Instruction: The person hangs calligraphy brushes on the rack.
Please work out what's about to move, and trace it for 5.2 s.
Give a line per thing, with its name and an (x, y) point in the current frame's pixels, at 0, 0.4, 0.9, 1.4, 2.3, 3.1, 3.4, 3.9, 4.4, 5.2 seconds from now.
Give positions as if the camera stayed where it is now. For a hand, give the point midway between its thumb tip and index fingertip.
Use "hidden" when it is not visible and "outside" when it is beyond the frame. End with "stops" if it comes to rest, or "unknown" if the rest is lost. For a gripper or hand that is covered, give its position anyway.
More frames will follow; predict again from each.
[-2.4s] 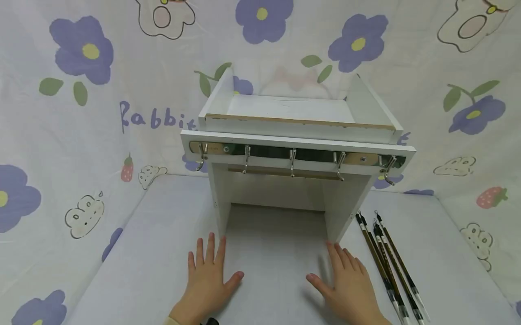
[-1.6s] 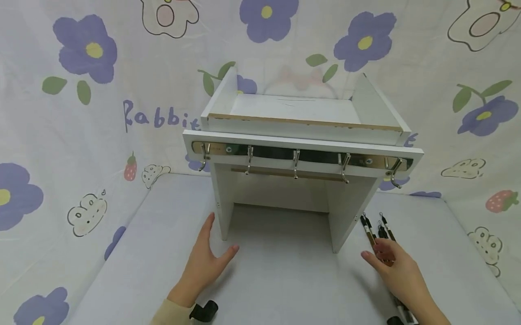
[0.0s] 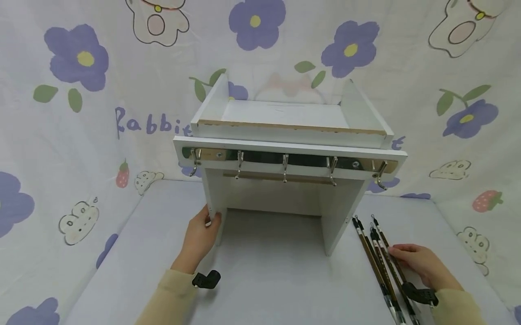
slim reddish-brown calligraphy brush: (392, 258) (394, 259) (393, 255) (395, 253) (445, 263) hidden hidden hidden hidden hidden
right hand: (382, 241) (381, 243) (382, 244) (383, 242) (397, 226) (393, 228) (387, 233) (380, 237) stops

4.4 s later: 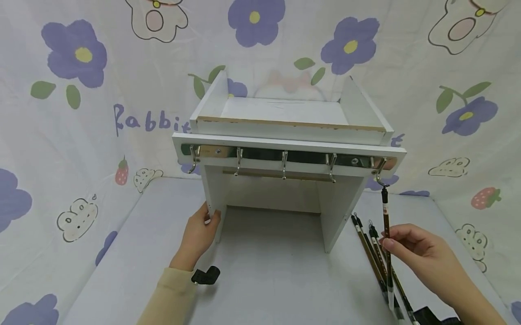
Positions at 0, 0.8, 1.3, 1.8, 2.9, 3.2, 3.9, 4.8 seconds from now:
slim reddish-brown calligraphy brush: (388, 251) (386, 248) (380, 245) (381, 245) (385, 246) (384, 247) (369, 230) (358, 220)
right hand: (377, 233) (376, 235) (370, 233) (371, 233) (376, 235) (375, 235) (360, 230) (349, 222)

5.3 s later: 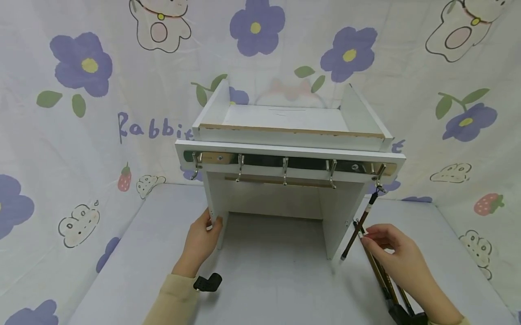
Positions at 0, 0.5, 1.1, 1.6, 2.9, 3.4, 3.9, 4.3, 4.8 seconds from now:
dark brown calligraphy brush with gold lettering: (399, 287) (399, 287) (399, 287) (399, 287) (399, 287) (399, 287) (396, 282) (398, 280) (414, 267)
right hand: (358, 230) (370, 237) (380, 250) (396, 255) (396, 269) (391, 271) (390, 272) (391, 273) (404, 260)

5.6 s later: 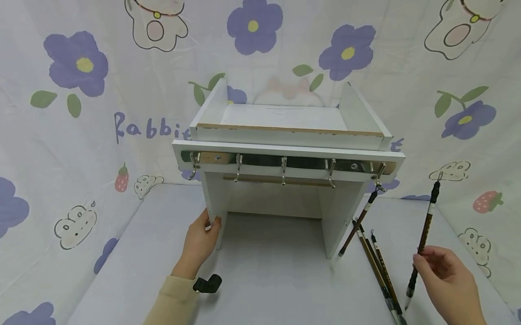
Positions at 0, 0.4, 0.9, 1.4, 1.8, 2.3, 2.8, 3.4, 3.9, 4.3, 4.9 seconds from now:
dark brown calligraphy brush with gold lettering: (421, 247) (409, 249) (398, 252) (385, 250) (375, 252) (368, 253) (361, 251) (359, 249) (358, 249) (357, 248) (351, 244)
right hand: (407, 244) (397, 246) (387, 247) (375, 249) (367, 250) (361, 250) (356, 248) (354, 247) (353, 247) (352, 247) (348, 244)

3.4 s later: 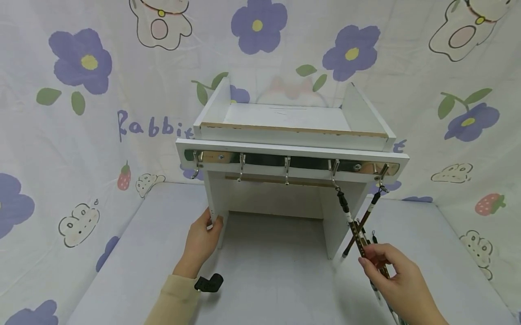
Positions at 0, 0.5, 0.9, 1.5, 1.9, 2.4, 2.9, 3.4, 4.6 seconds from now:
dark brown calligraphy brush with gold lettering: (361, 250) (360, 249) (359, 248) (353, 245) (350, 247) (350, 247) (350, 247) (351, 249) (328, 233)
right hand: (356, 248) (355, 248) (354, 247) (350, 245) (346, 246) (346, 246) (347, 247) (346, 248) (323, 239)

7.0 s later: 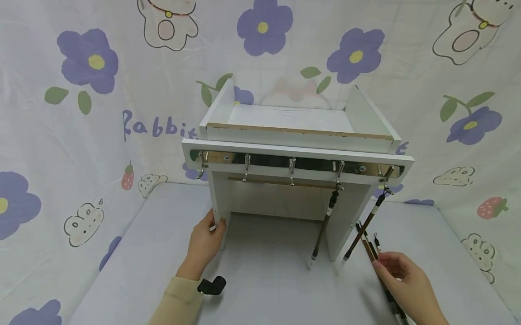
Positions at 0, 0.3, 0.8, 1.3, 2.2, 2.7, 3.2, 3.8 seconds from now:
brown calligraphy brush with white bristles: (393, 284) (393, 284) (393, 284) (392, 284) (398, 282) (405, 274) (409, 261) (411, 250)
right hand: (368, 249) (371, 250) (386, 253) (385, 261) (385, 263) (394, 260) (403, 248) (405, 239)

